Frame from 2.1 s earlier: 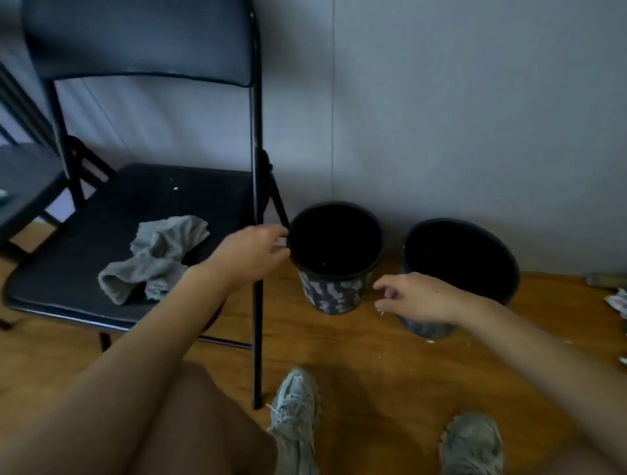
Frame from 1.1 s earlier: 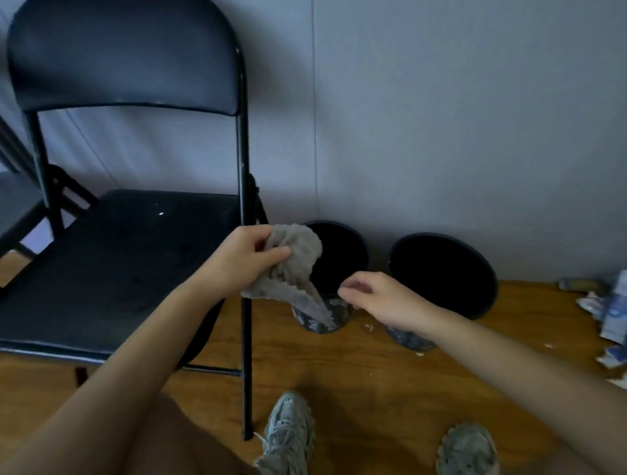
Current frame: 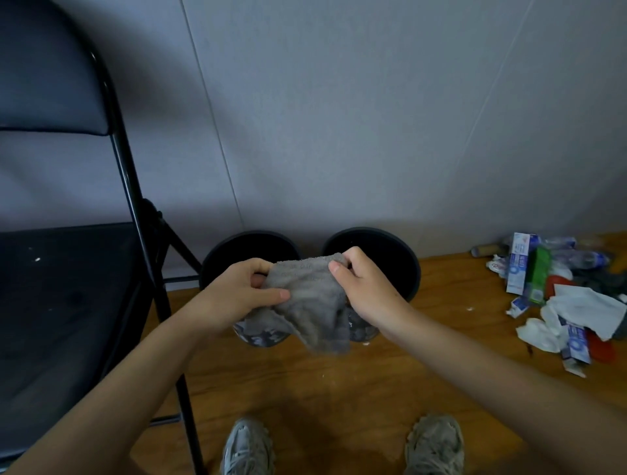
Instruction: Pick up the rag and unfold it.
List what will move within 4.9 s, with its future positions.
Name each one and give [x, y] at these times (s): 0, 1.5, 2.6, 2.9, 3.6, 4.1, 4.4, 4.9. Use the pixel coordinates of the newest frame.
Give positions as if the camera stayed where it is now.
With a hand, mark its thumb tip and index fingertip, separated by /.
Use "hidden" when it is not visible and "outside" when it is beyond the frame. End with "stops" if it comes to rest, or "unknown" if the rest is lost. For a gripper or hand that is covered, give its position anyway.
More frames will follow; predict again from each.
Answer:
gray rag: [309, 299] [341, 312] [348, 302] [352, 302] [315, 307] [310, 309] [312, 295] [306, 293]
left hand: [291, 293]/[288, 278] [258, 287]/[251, 308] [335, 343]/[323, 297] [335, 319]/[334, 303] [272, 282]/[264, 286] [254, 284]/[256, 254] [250, 268]/[253, 250] [239, 260]/[245, 253]
right hand: [329, 260]/[336, 274] [363, 264]/[368, 255] [359, 262]/[361, 251] [358, 258]/[358, 247] [365, 267]/[360, 255] [367, 265]/[364, 249] [370, 263]/[372, 246] [375, 251]/[376, 252]

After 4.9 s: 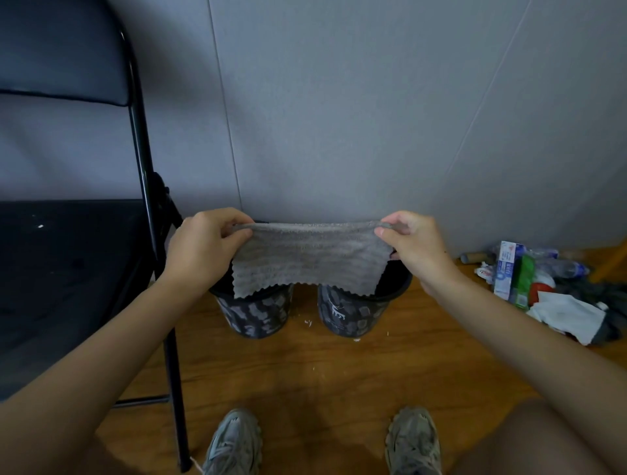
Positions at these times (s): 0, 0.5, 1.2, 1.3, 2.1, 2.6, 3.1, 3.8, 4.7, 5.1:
gray rag: [312, 255] [313, 255] [320, 252] [316, 255] [317, 273] [325, 252] [330, 280] [345, 259] [337, 259] [326, 285]
left hand: [248, 225]/[254, 221] [240, 216]/[248, 212] [249, 223]/[250, 228] [247, 221]/[249, 232] [312, 239]/[304, 237] [266, 222]/[259, 227] [347, 249]/[336, 236] [319, 236]/[324, 244] [324, 254]/[322, 240] [317, 266]/[312, 269]
right hand: [374, 230]/[377, 228] [377, 220]/[374, 219] [372, 234]/[378, 233] [374, 227]/[366, 226] [327, 244]/[313, 247] [384, 221]/[375, 234] [338, 234]/[320, 243] [369, 220]/[354, 224] [349, 254]/[349, 253] [326, 284]/[338, 276]

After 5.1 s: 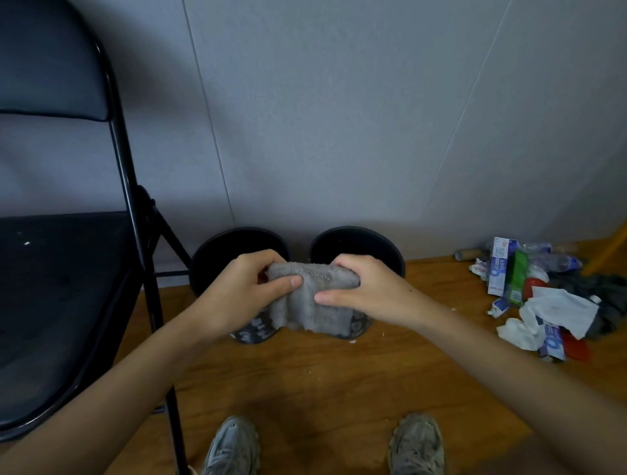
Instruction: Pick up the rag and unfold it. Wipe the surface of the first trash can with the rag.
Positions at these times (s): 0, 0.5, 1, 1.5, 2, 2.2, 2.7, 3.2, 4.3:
gray rag: [310, 297] [298, 319] [307, 306] [334, 318] [337, 327] [314, 344] [305, 348] [302, 343] [304, 338]
black trash can with white smears: [235, 274] [235, 274] [235, 274] [262, 292] [318, 342] [319, 352] stops
left hand: [300, 278]/[295, 282] [293, 297]/[294, 291] [284, 289]/[276, 265] [279, 290]/[280, 290] [284, 334]/[292, 327] [282, 346]/[288, 335] [278, 322]/[293, 337] [278, 316]/[286, 323] [280, 313]/[289, 317]
right hand: [310, 296]/[321, 287] [301, 312]/[298, 297] [309, 293]/[315, 300] [335, 303]/[330, 306] [339, 311]/[328, 307] [314, 326]/[306, 323] [313, 335]/[312, 329] [292, 350]/[304, 333] [299, 350]/[296, 318]

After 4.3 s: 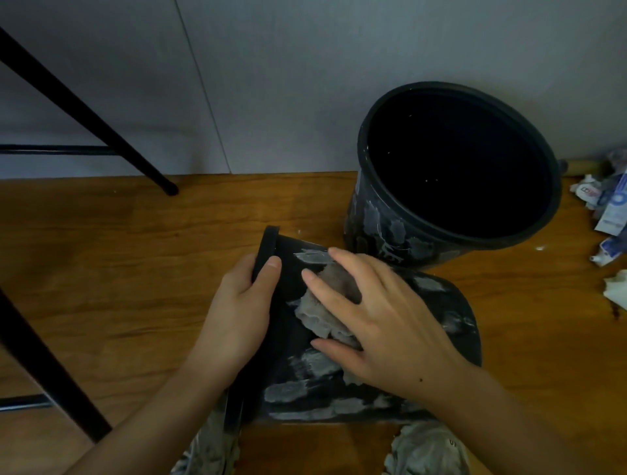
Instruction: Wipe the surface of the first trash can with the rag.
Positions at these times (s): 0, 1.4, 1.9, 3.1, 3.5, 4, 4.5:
gray rag: [327, 309] [348, 318] [295, 320] [394, 326] [302, 319] [336, 328] [333, 323]
black trash can with white smears: [351, 333] [350, 335] [352, 333] [332, 335] [332, 338] [326, 344] [311, 336]
left hand: [276, 251]/[296, 260] [275, 261]/[299, 263] [277, 257]/[298, 267] [248, 275]/[274, 266] [251, 251]/[272, 260] [239, 260]/[252, 243] [224, 254]/[240, 239]
right hand: [315, 332]/[311, 264] [348, 309]/[344, 279] [309, 318]/[302, 290] [395, 313]/[402, 288] [312, 318]/[305, 291] [343, 331]/[339, 301] [341, 320]/[334, 291]

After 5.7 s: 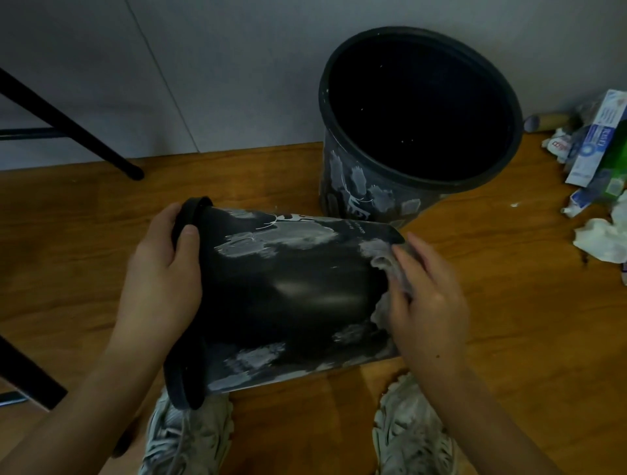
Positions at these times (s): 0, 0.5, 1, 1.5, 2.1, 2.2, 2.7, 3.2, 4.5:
gray rag: [390, 284] [401, 283] [411, 297] [407, 303] [391, 291] [376, 286] [381, 295] [382, 295] [371, 296]
left hand: [186, 218]/[185, 192] [186, 220]/[180, 193] [187, 219]/[188, 193] [186, 214]/[194, 193] [185, 221]/[190, 198] [186, 220]/[188, 197] [185, 222]/[183, 195] [187, 223]/[184, 196] [193, 247]/[184, 208]
right hand: [392, 270]/[395, 247] [404, 277]/[405, 252] [415, 298]/[418, 270] [412, 303]/[409, 279] [399, 290]/[394, 261] [386, 287]/[379, 270] [376, 289]/[377, 275] [383, 297]/[383, 268] [352, 295]/[361, 266]

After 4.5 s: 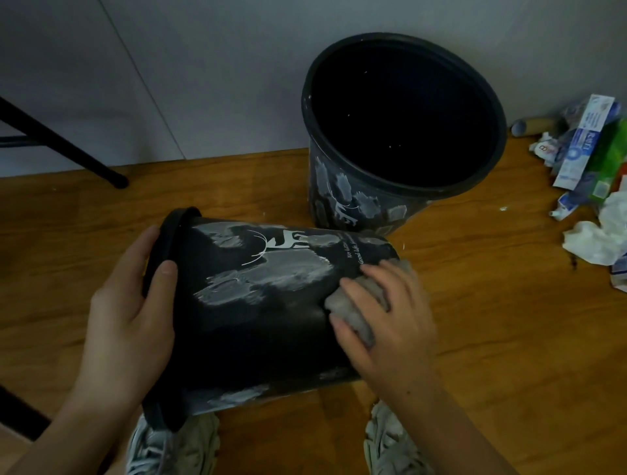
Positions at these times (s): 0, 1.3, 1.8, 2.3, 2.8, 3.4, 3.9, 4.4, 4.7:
gray rag: [357, 306] [363, 294] [371, 311] [384, 298] [369, 286] [287, 275] [271, 281] [290, 293] [257, 279]
left hand: [169, 259]/[160, 217] [171, 240]/[173, 210] [172, 241]/[178, 213] [171, 246]/[171, 218] [167, 248]/[172, 219] [169, 257]/[164, 221] [169, 255]/[161, 221] stops
right hand: [337, 305]/[346, 274] [349, 291]/[358, 271] [358, 315]/[364, 289] [375, 294]/[384, 274] [363, 282]/[372, 263] [269, 283]/[281, 254] [254, 295]/[262, 266] [275, 300]/[285, 274] [243, 288]/[257, 263]

